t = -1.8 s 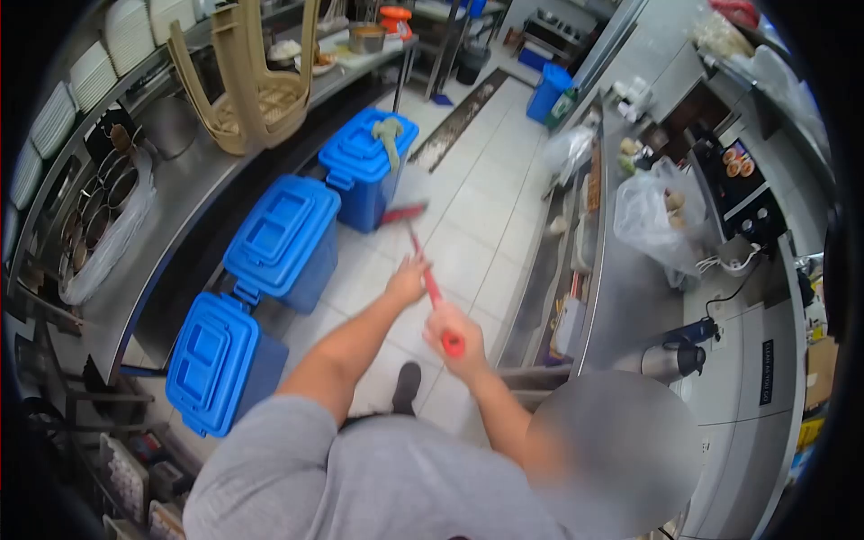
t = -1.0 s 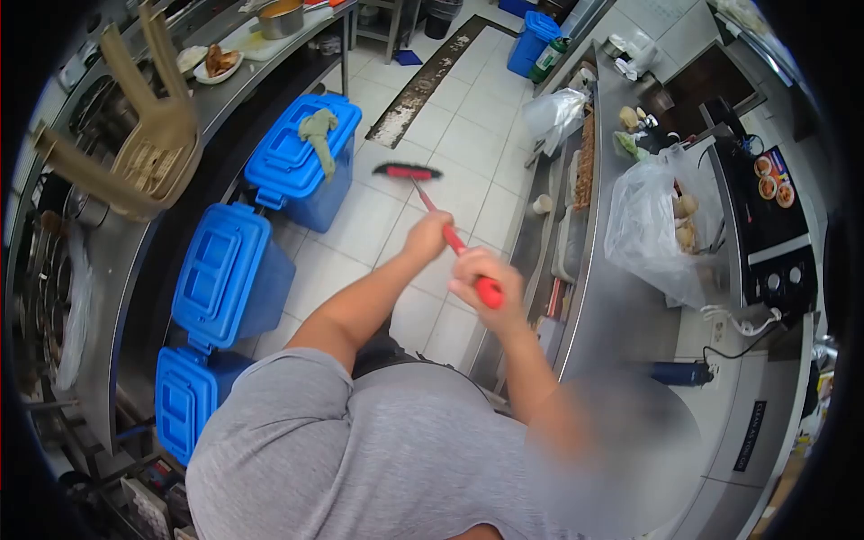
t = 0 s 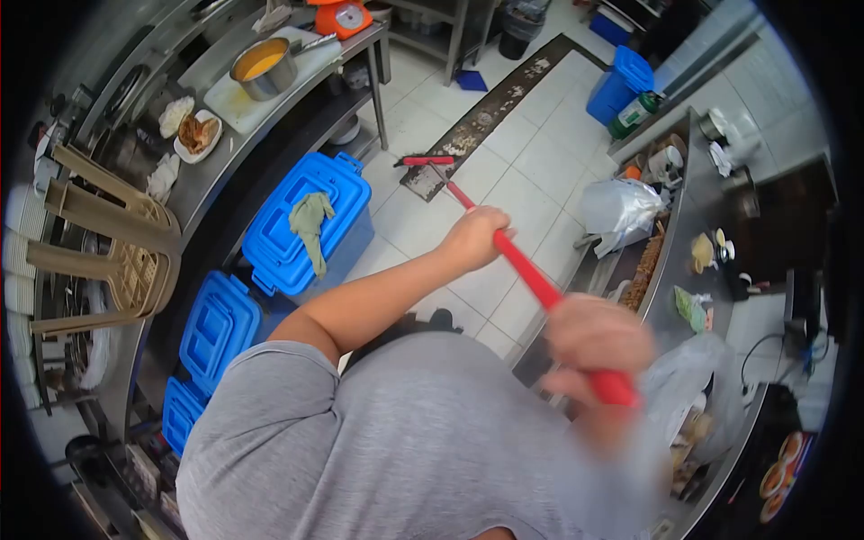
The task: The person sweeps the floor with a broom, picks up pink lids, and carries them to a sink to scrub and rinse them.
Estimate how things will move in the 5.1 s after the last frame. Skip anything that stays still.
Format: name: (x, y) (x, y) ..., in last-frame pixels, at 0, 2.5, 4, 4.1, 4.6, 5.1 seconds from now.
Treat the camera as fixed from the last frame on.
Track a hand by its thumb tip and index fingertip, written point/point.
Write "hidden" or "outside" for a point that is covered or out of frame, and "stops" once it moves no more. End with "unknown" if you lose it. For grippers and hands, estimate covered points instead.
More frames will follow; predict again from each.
left hand: (514, 233)/(496, 231) (566, 246)/(552, 253) outside outside outside outside
right hand: (537, 375)/(571, 361) (559, 99)/(563, 100) unknown

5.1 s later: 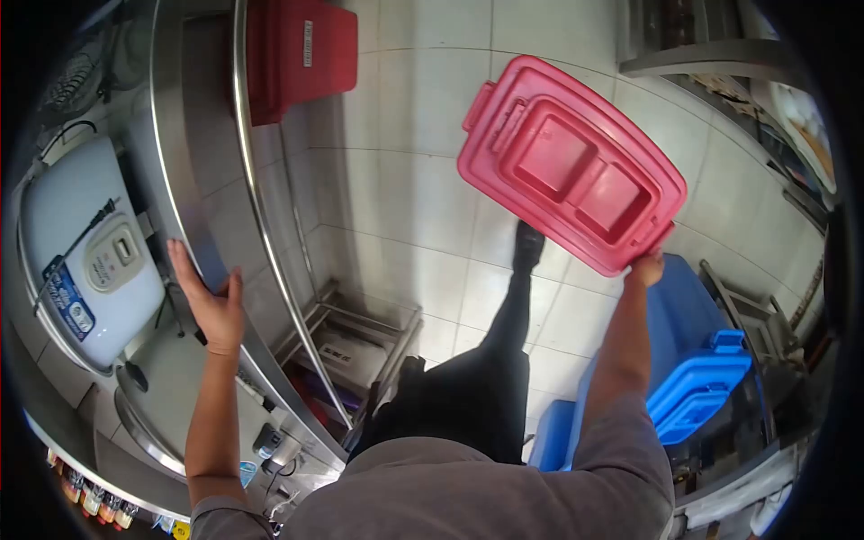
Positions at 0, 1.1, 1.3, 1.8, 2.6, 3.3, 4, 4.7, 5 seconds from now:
pink bin lid: (572, 167) (611, 299) (649, 346) (650, 197) (541, 193) (524, 420) (508, 432) (475, 461) (461, 437)
pink bin lid: (250, 57) (250, 57) (250, 57) (250, 57) (261, 46) (371, 51) (526, 106) outside outside
pink plastic bin: hidden hidden (551, 283) (599, 263) stops
pink plastic bin: (313, 54) (313, 54) (313, 54) (313, 54) (324, 42) hidden hidden (562, 200) hidden
left hand: (232, 267)/(181, 237) (230, 269)/(178, 242) (225, 277)/(170, 249) (409, 97)/(410, 68) (302, 102)/(297, 96) (468, 67)/(460, 60) (510, 100)/(487, 83) unknown
right hand: (659, 243)/(653, 240) (606, 393)/(585, 368) (642, 425)/(632, 393) (658, 389)/(668, 346) (535, 427)/(555, 415) (493, 465)/(508, 456) (469, 459)/(478, 451) (440, 468)/(447, 462) (433, 445)/(434, 443)

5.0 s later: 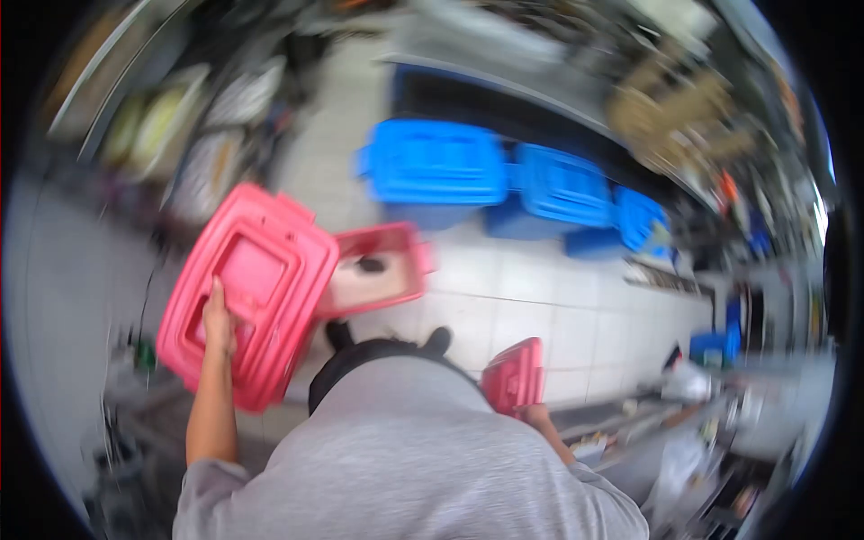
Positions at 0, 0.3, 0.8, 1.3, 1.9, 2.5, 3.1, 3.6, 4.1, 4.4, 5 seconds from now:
pink bin lid: (514, 378) (528, 378) (589, 383) (649, 369) (688, 356) (731, 331) (754, 315) (792, 321) (793, 316) (791, 313) (792, 294)
pink bin lid: (250, 297) (530, 217) (679, 237) (737, 285) (741, 269) (753, 284) (764, 275) (791, 282) (789, 271) (788, 271) (790, 261)
left hand: (216, 278)/(235, 287) (471, 176)/(468, 193) (632, 196)/(627, 206) (708, 265)/(705, 267) (716, 244)/(715, 246) (733, 264)/(733, 267) (747, 266)/(747, 269) (793, 279)/(792, 282) (797, 278)/(797, 279) (796, 280)/(797, 280) (795, 272)/(795, 272)
right hand: (512, 407)/(521, 404) (523, 386)/(521, 391) (581, 388)/(573, 397) (608, 370)/(601, 375) (687, 354)/(682, 358) (683, 346)/(680, 352) (752, 319)/(751, 323) (788, 323)/(790, 328) (791, 316)/(793, 318) (790, 312)/(791, 317) (790, 295)/(792, 299)

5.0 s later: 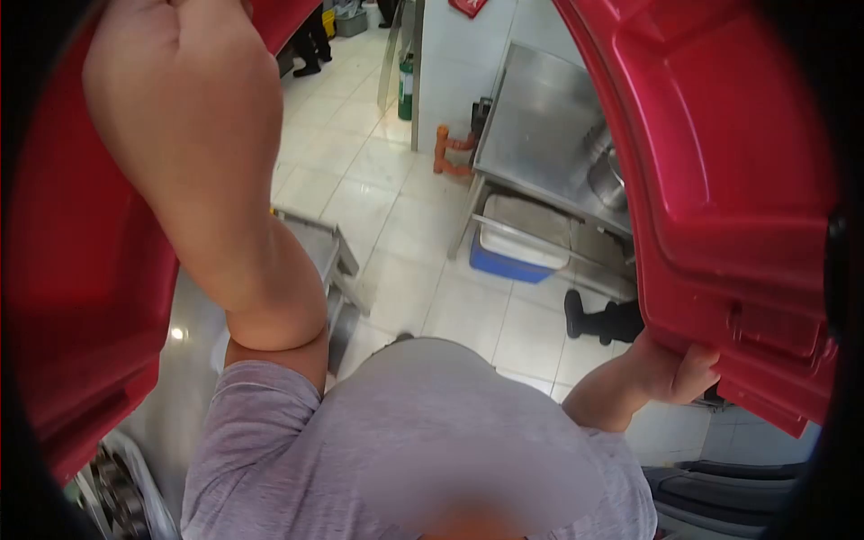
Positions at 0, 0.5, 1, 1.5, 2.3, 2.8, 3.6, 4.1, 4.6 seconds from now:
pink bin lid: (722, 189) outside outside outside outside outside outside outside outside
pink bin lid: (88, 256) outside outside outside outside outside outside outside outside
right hand: (708, 353)/(761, 301) (537, 11)/(564, 2) outside outside outside outside outside outside outside

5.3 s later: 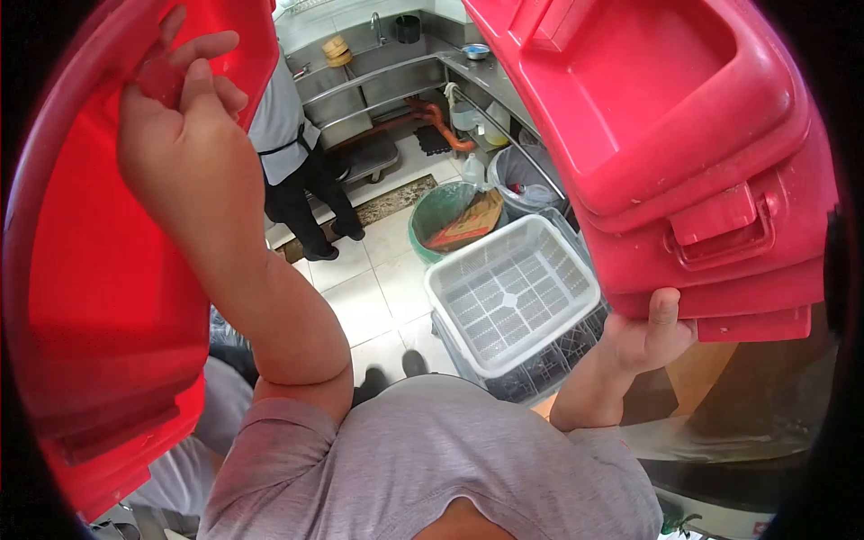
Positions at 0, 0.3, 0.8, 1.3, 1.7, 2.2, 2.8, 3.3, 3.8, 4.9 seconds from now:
pink bin lid: (661, 135) (513, 58) (429, 19) outside outside outside (408, 44) (380, 73) stops
pink bin lid: (115, 250) (168, 138) (226, 64) (297, 20) (315, 10) (359, 34) (355, 31) (379, 42) (404, 64) (413, 75)
left hand: (206, 59)/(207, 17) (218, 61)/(220, 38) (283, 11)/outside outside outside (376, 23)/(378, 21) (359, 35)/(359, 36) (385, 37)/(388, 39) (404, 57)/(402, 58) (382, 85)/(385, 87)
right hand: (671, 292)/(721, 241) (538, 167)/(599, 137) (405, 63)/(454, 41) (415, 16)/(447, 5) (406, 1)/outside (412, 3)/outside (423, 35)/(425, 39) (426, 43)/(427, 44) (416, 32)/(414, 30) (392, 64)/(391, 65)

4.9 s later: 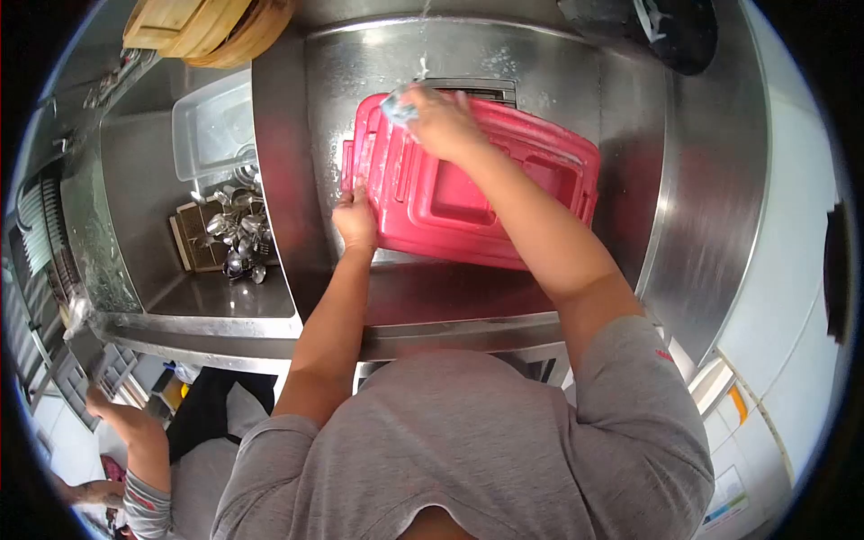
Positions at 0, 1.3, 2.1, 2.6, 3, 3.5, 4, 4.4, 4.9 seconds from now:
pink bin lid: (346, 206) (346, 206) (346, 206) (346, 206) (346, 206) (346, 206) (434, 242) (449, 323) (475, 168)
pink bin lid: (473, 182) (484, 190) (438, 157) (450, 173) (452, 178) (442, 86) (486, 107) (486, 107) hidden
light blue sponge: (398, 108) (531, 240) (573, 142) (509, 174) (445, 145) (504, 200) (467, 184) (536, 197) (695, 13)
left hand: (358, 179)/(366, 194) (378, 214)/(401, 225) (335, 208)/(363, 202) (341, 201)/(365, 208) (344, 197)/(363, 198) (317, 114)/(335, 103) (344, 83)/(338, 64) (290, 144)/(307, 142) (365, 169)/(379, 167)
right hand: (421, 110)/(418, 95) (525, 237)/(535, 227) (568, 150)/(569, 128) (501, 156)/(501, 163) (427, 157)/(431, 154) (516, 190)/(512, 170) (469, 204)/(481, 177) (530, 229)/(535, 190) outside

